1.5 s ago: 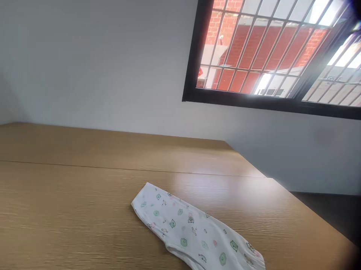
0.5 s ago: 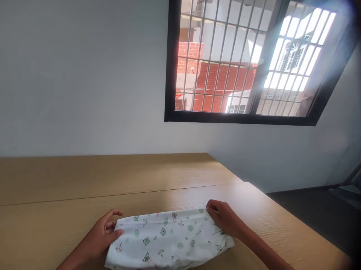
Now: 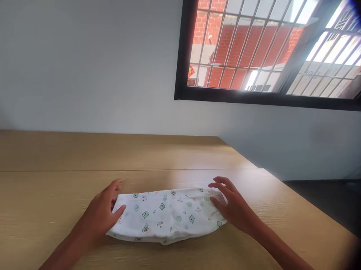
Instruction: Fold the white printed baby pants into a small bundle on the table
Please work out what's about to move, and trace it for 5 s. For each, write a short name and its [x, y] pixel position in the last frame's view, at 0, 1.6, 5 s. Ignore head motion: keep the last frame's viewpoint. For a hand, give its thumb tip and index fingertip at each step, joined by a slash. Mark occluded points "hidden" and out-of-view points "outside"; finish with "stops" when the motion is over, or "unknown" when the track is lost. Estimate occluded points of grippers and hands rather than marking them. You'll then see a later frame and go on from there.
white printed baby pants: [168, 215] [164, 231] [171, 249]
left hand: [126, 202]/[124, 183] outside/[163, 249] [156, 250]/[162, 258]
right hand: [212, 198]/[207, 190] outside/[174, 256] unknown

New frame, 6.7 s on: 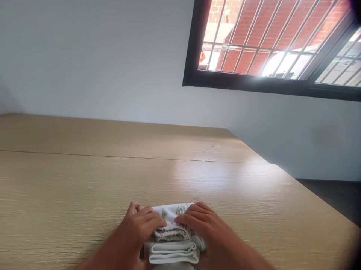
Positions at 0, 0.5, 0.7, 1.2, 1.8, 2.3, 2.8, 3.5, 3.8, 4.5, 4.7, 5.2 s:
white printed baby pants: [172, 236] [172, 238] [173, 237] [172, 237] [172, 242] [173, 220] [156, 231] [163, 208] [164, 207] [164, 209] [164, 209] [161, 216]
left hand: [155, 260]/[169, 235] [155, 213]/[156, 198] [158, 221]/[158, 203] [146, 242]/[163, 238] [165, 254]/[160, 266] [140, 206]/[155, 203] [147, 214]/[159, 198] [136, 208]/[153, 206] [149, 223]/[160, 206] [150, 235]/[160, 209] [153, 230]/[162, 215] [150, 222]/[153, 200]
right hand: [188, 258]/[173, 227] [193, 207]/[191, 195] [195, 200]/[193, 197] [187, 257]/[190, 252] [177, 269]/outside [192, 229]/[194, 232] [188, 233]/[183, 212] [189, 223]/[191, 230] [189, 220]/[195, 229] [190, 225]/[190, 231] [186, 235]/[187, 235] [187, 228]/[176, 231]

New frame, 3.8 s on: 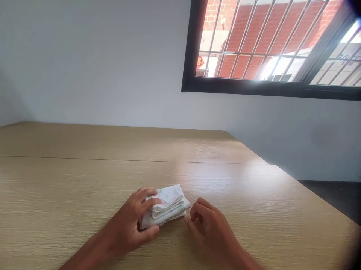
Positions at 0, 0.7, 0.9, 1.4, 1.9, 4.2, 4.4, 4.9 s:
white printed baby pants: [166, 207] [166, 210] [166, 209] [163, 216] [172, 221] [184, 212] [186, 208] [178, 205]
left hand: [152, 221]/[162, 205] [152, 232]/[162, 208] [155, 227]/[164, 213] [153, 220]/[155, 200] [161, 249]/[165, 211] [124, 176]/[127, 176] [155, 237]/[160, 193] [133, 240]/[143, 187]
right hand: [189, 218]/[195, 226] [190, 223]/[190, 228] [186, 232]/[187, 231] [187, 226]/[177, 228] [190, 223]/[181, 225] unknown

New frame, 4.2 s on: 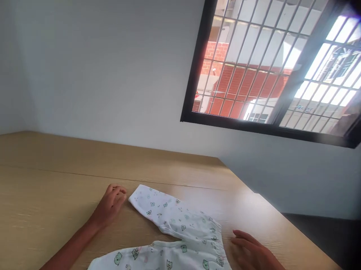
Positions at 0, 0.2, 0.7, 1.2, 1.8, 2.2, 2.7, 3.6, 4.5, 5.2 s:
white printed baby pants: [178, 236] [180, 231] [172, 228] [167, 236] [165, 240] [165, 237] [157, 233] [168, 257] [165, 251] [203, 159]
left hand: [126, 195]/[127, 195] [151, 259]/[158, 215] [129, 264]/[141, 208] [128, 244]/[129, 238] [129, 216]/[128, 210] [136, 240]/[137, 235] outside/[156, 227] outside/[166, 260] outside/[155, 264] [184, 145]/[194, 139]

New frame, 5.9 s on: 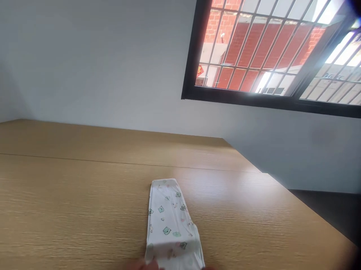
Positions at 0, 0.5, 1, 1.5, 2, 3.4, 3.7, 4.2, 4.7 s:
white printed baby pants: [175, 191] [168, 205] [168, 213] [167, 216] [169, 207] [170, 223] [171, 219] [174, 231] [174, 218]

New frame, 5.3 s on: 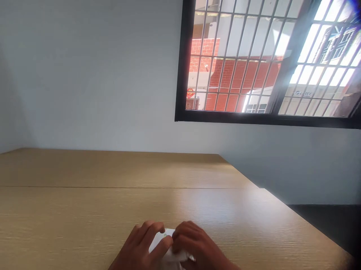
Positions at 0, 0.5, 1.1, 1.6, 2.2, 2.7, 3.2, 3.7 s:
white printed baby pants: [168, 251] [174, 259] [181, 268] [172, 250] [172, 234] [172, 239] [169, 262] [168, 268]

